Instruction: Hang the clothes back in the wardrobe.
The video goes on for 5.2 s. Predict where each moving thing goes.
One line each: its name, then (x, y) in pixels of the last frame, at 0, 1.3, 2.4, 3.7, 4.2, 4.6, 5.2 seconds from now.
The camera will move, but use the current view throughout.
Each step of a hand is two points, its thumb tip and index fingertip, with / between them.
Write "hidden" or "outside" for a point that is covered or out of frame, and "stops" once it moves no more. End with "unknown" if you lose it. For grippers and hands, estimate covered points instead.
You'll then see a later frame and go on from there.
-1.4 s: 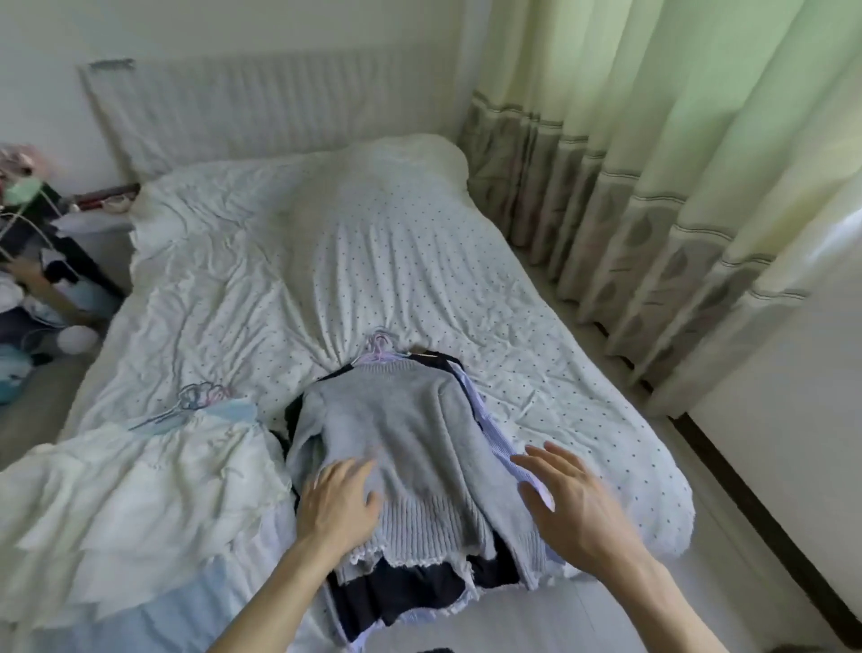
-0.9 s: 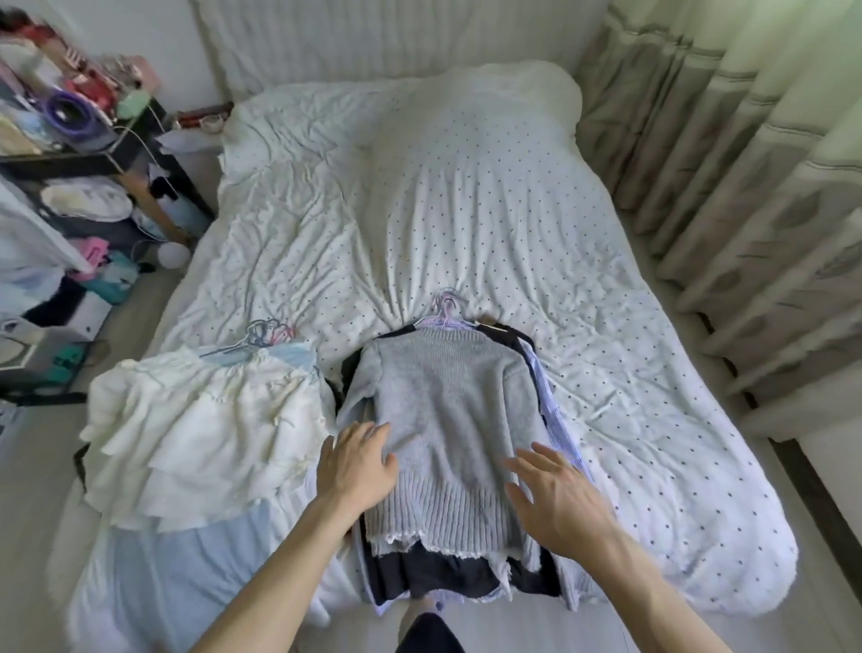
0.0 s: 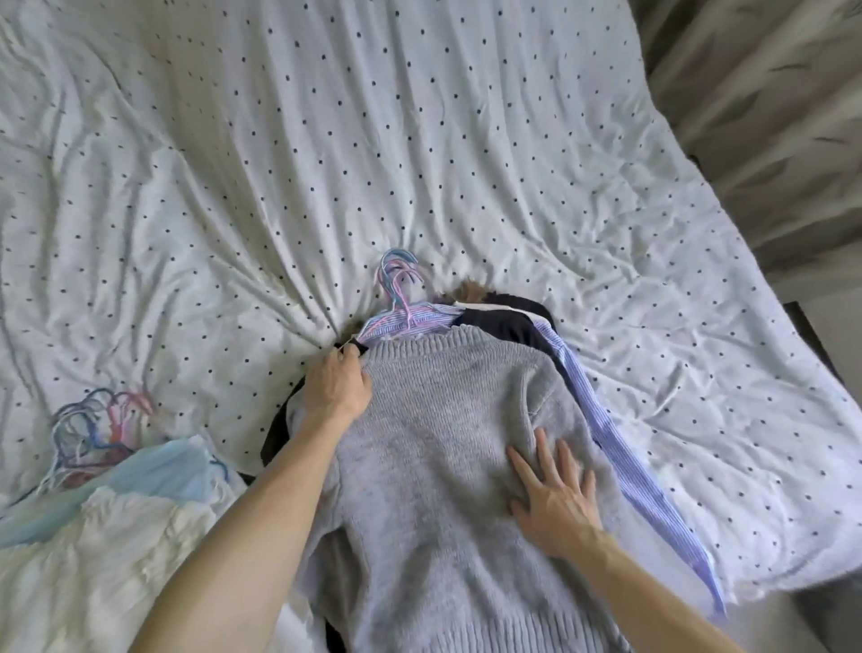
grey knit cardigan on hanger: (444, 485) outside hidden hidden hidden hidden hidden
left hand: (360, 373)/(353, 361) outside unknown
right hand: (511, 499)/(512, 444) outside unknown

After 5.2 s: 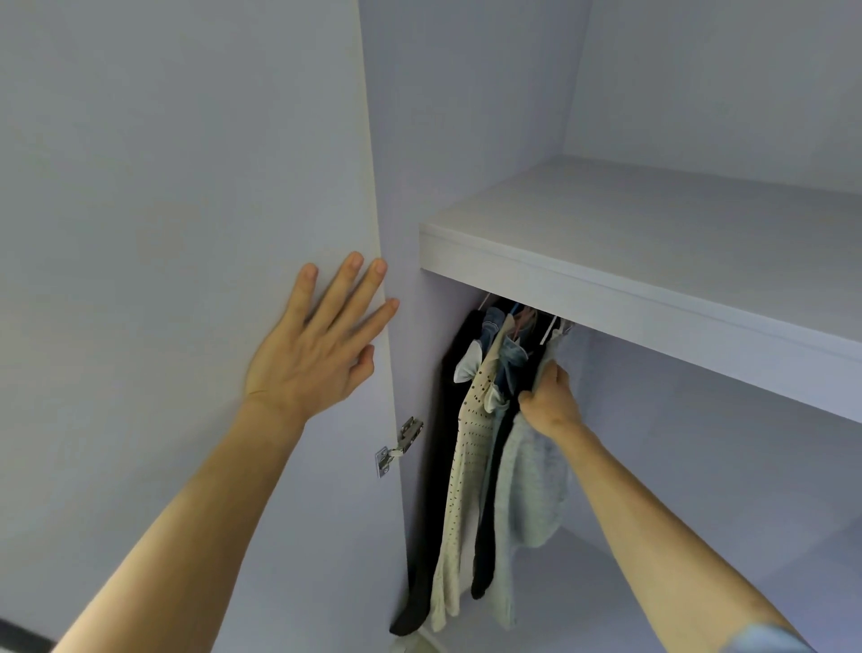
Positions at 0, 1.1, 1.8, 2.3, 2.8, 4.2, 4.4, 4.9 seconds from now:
grey knit cardigan on hanger: (532, 471) (515, 478) stops
left hand: (369, 337)/(395, 285) outside unknown
right hand: (524, 392)/(547, 364) outside unknown

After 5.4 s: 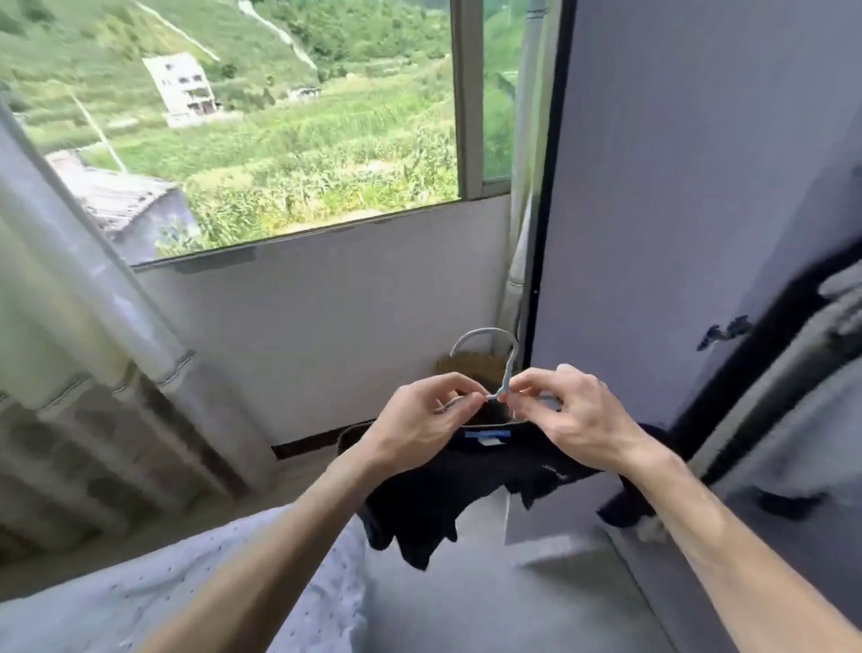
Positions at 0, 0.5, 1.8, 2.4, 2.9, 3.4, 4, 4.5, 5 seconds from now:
black butterfly T-shirt on hanger: (465, 471) (596, 508) outside outside outside outside stops
left hand: (483, 396)/(487, 405) (628, 389)/(622, 404) (720, 245)/(769, 189) (746, 233)/(789, 180) (734, 238)/(789, 179) (579, 436)/(570, 394) outside outside outside
right hand: (507, 394)/(500, 398) (766, 544)/(744, 535) outside outside outside (673, 435)/(660, 412) outside outside outside

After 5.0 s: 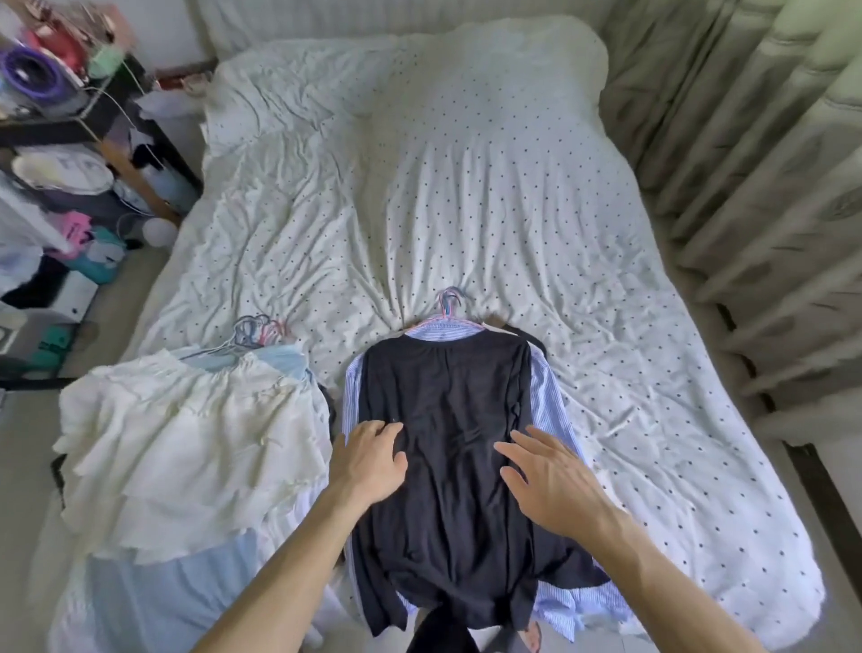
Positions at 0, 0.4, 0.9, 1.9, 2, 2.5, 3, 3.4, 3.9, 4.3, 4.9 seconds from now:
black long-sleeve top on hanger: (444, 464) (444, 464) (439, 447) (586, 571) outside outside hidden hidden hidden hidden hidden
left hand: (401, 447)/(399, 418) (394, 381)/(393, 362) (395, 341)/(390, 334) (683, 505)/(678, 478) (846, 585)/(855, 539) unknown
right hand: (507, 462)/(498, 434) (476, 419)/(477, 400) (464, 432)/(467, 414) (819, 590)/(784, 587) outside unknown

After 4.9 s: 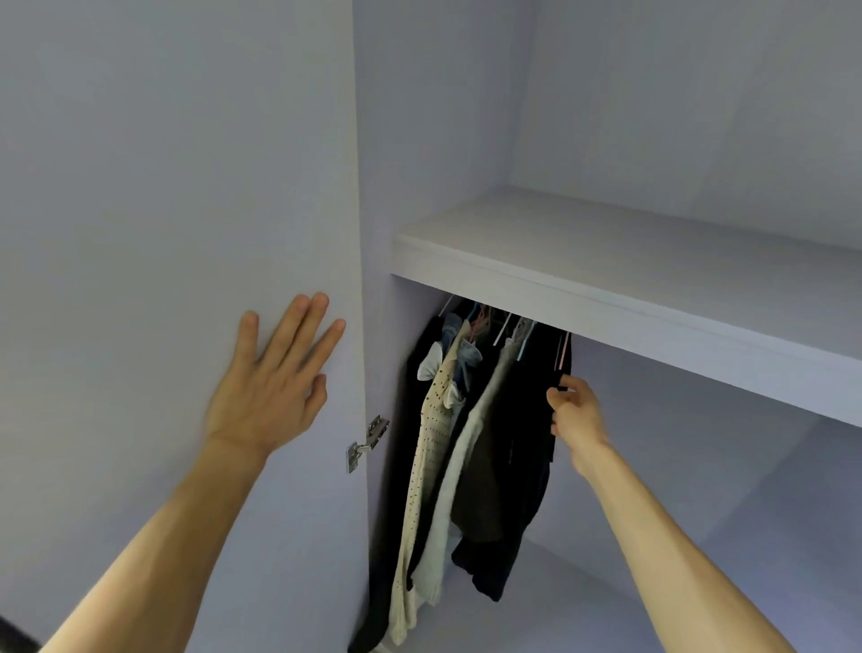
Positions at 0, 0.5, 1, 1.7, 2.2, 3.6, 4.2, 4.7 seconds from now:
black long-sleeve top on hanger: (528, 464) (521, 461) (528, 442) (562, 476) stops
left hand: (322, 368)/(336, 313) (324, 368)/(340, 313) (319, 368)/(336, 314) outside unknown
right hand: (553, 390)/(555, 378) (525, 389)/(532, 380) (516, 423)/(534, 388) outside unknown

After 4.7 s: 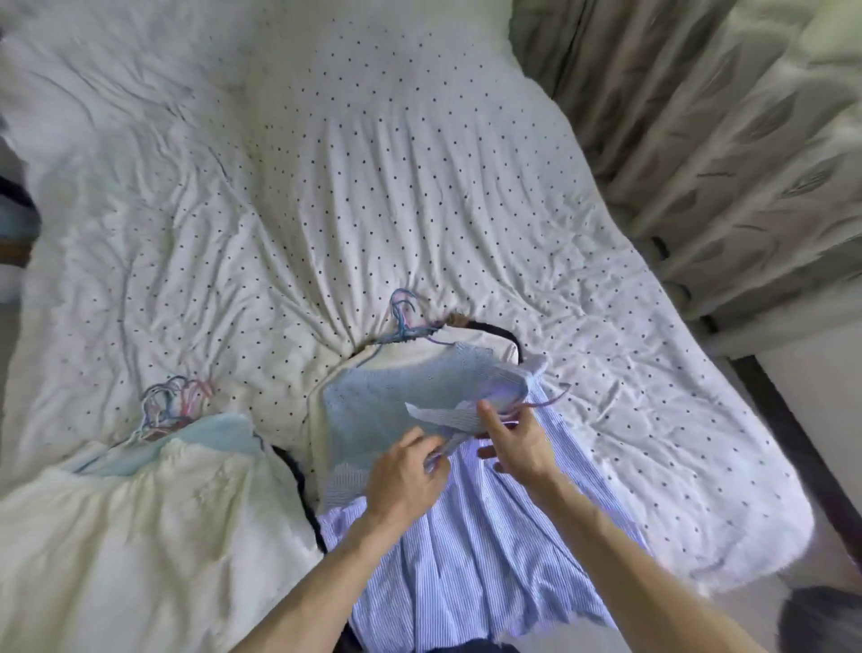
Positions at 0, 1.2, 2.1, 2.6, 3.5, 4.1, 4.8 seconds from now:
blue striped shirt on hanger: (471, 539) outside hidden hidden hidden hidden hidden

